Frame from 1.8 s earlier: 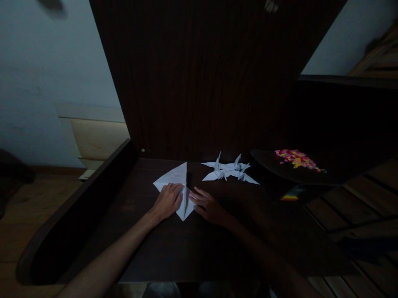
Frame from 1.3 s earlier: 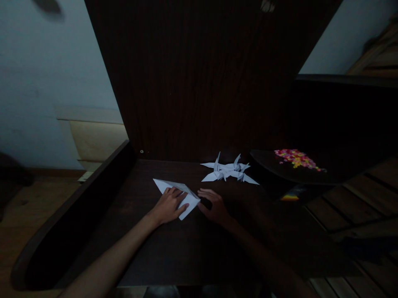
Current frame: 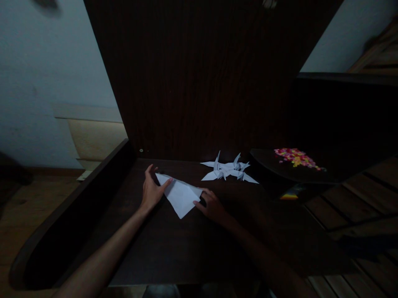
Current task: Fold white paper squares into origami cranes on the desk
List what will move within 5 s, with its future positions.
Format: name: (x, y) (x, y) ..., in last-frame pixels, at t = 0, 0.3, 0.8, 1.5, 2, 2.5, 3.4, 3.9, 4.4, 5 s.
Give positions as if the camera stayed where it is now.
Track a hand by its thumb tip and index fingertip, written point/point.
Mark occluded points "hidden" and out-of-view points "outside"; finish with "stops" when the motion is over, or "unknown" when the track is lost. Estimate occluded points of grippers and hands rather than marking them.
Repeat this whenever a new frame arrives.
white origami paper sheet: (181, 195) (183, 194) (188, 192) (193, 195) (194, 194) (194, 195) (187, 201) stops
left hand: (170, 179)/(153, 164) (172, 177)/(161, 169) (175, 179)/(180, 185) (183, 203)/(188, 191) (186, 206)/(189, 189) (189, 207)/(188, 180) (168, 199)/(185, 188) (184, 199)/(187, 190) (187, 208)/(189, 188) (183, 207)/(186, 194)
right hand: (195, 202)/(194, 194) (195, 203)/(195, 196) (195, 203)/(196, 195) (197, 201)/(198, 190) (199, 199)/(199, 191) (198, 200)/(198, 196) (202, 201)/(191, 194) (190, 210)/(191, 193) (188, 219)/(191, 192) (194, 216)/(192, 193)

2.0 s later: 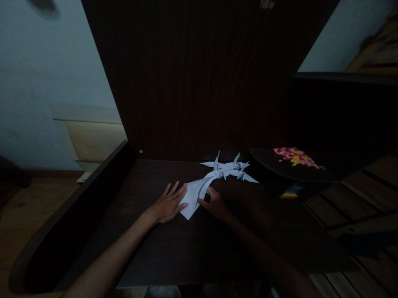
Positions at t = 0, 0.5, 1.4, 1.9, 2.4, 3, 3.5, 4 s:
white origami paper sheet: (195, 195) (194, 195) (187, 202) stops
left hand: (186, 206)/(189, 190) (190, 207)/(188, 181) (168, 200)/(185, 189) (184, 199)/(187, 190) (187, 209)/(189, 188) (183, 208)/(186, 194) (182, 208)/(186, 192) (182, 194)/(185, 188)
right hand: (199, 200)/(200, 191) (198, 200)/(198, 196) (202, 201)/(191, 195) (191, 210)/(191, 194) (188, 220)/(191, 193) (194, 216)/(192, 193) (198, 204)/(193, 194) (198, 203)/(195, 193)

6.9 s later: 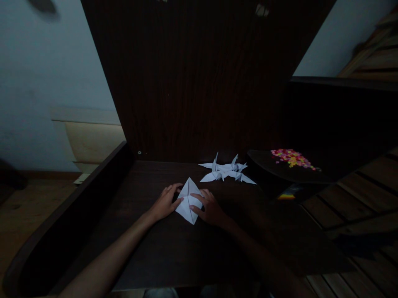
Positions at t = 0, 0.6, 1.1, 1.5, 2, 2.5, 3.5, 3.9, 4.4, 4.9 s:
white origami paper sheet: (189, 200) (189, 200) (188, 200) (188, 200) (188, 201) (186, 201) (190, 214) (189, 213) (188, 202) (188, 202)
left hand: (182, 199)/(183, 186) (186, 204)/(187, 197) (185, 206)/(188, 195) (186, 206)/(188, 194) (184, 203)/(186, 194) (184, 202)/(189, 191) (193, 217)/(195, 208) (192, 220)/(195, 206) (188, 212)/(190, 196) (188, 211)/(192, 199)
right hand: (191, 209)/(190, 196) (190, 214)/(190, 195) (195, 206)/(197, 192) (194, 208)/(195, 189) (191, 211)/(188, 202) (192, 213)/(187, 206) (197, 207)/(189, 199) (200, 208)/(190, 199) (198, 201)/(193, 198) (198, 202)/(195, 195)

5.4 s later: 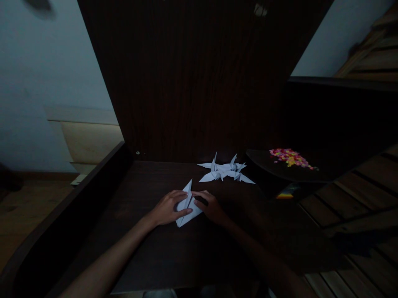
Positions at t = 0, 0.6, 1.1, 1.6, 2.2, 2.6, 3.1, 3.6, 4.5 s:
white origami paper sheet: (187, 205) (182, 193) (187, 208) (188, 210) (192, 221) (192, 221) (184, 209) (185, 207) (187, 205)
left hand: (190, 212)/(192, 196) (180, 191)/(182, 190) (184, 192)/(192, 201) (186, 205)/(191, 201) (192, 212)/(193, 217) (192, 211)/(193, 219) (182, 199)/(181, 184) (177, 215)/(183, 199) (182, 210)/(184, 196)
right hand: (195, 201)/(190, 194) (201, 194)/(198, 184) (195, 201)/(195, 199) (195, 202)/(195, 190) (193, 204)/(197, 209) (194, 201)/(199, 209) (193, 219)/(187, 203) (196, 225)/(186, 201) (193, 216)/(189, 198)

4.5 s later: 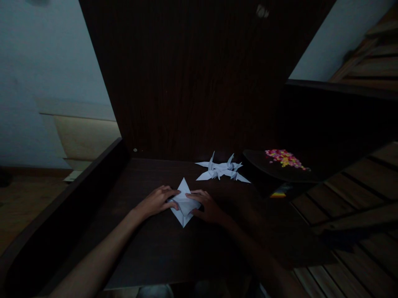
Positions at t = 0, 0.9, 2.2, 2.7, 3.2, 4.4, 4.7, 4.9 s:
left hand: (179, 207)/(181, 194) (177, 197)/(181, 190) (175, 203)/(180, 193) (182, 201)/(182, 189) (180, 198)/(182, 184) (178, 199)/(181, 183) stops
right hand: (190, 214)/(186, 195) (189, 197)/(190, 198) (189, 196)/(191, 195) (188, 197)/(191, 189) (189, 197)/(191, 187) (193, 192)/(189, 190) (197, 193)/(188, 191) (195, 198)/(187, 192)

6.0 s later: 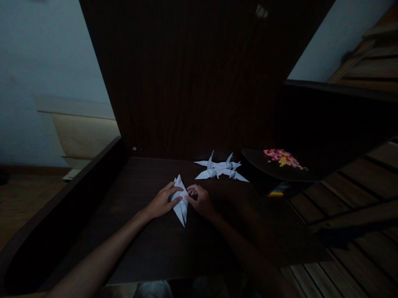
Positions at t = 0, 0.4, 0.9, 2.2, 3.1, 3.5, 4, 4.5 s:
white origami paper sheet: (180, 200) (179, 198) (177, 194) (168, 191) (176, 202) (178, 204) (179, 206) (180, 210)
left hand: (180, 197)/(184, 192) (177, 193)/(178, 186) (173, 189)/(174, 185) (159, 180)/(159, 175) (177, 196)/(175, 179) (181, 199)/(179, 185) (182, 202)/(182, 184) (183, 205)/(182, 203)
right hand: (186, 196)/(186, 191) (184, 201)/(186, 198) (186, 201)/(183, 200) (183, 212)/(176, 208) (186, 198)/(184, 190) (186, 197)/(184, 195) (186, 197)/(186, 190) (186, 193)/(187, 196)

